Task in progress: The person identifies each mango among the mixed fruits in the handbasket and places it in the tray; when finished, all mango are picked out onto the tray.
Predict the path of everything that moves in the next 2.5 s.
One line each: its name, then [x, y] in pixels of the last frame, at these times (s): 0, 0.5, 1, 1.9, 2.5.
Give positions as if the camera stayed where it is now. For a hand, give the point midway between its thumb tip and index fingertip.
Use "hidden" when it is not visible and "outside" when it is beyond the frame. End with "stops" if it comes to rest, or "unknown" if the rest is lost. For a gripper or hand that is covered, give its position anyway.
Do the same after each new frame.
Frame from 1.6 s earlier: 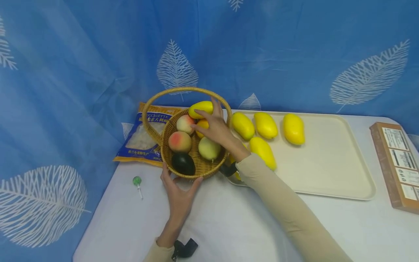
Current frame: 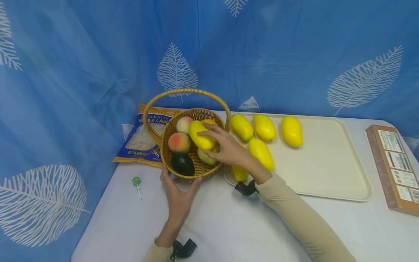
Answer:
yellow mango: [202, 135] [205, 138] [240, 136] [288, 154] [286, 156]
right hand: [202, 143] [205, 147] [240, 150] [289, 164] [286, 166]

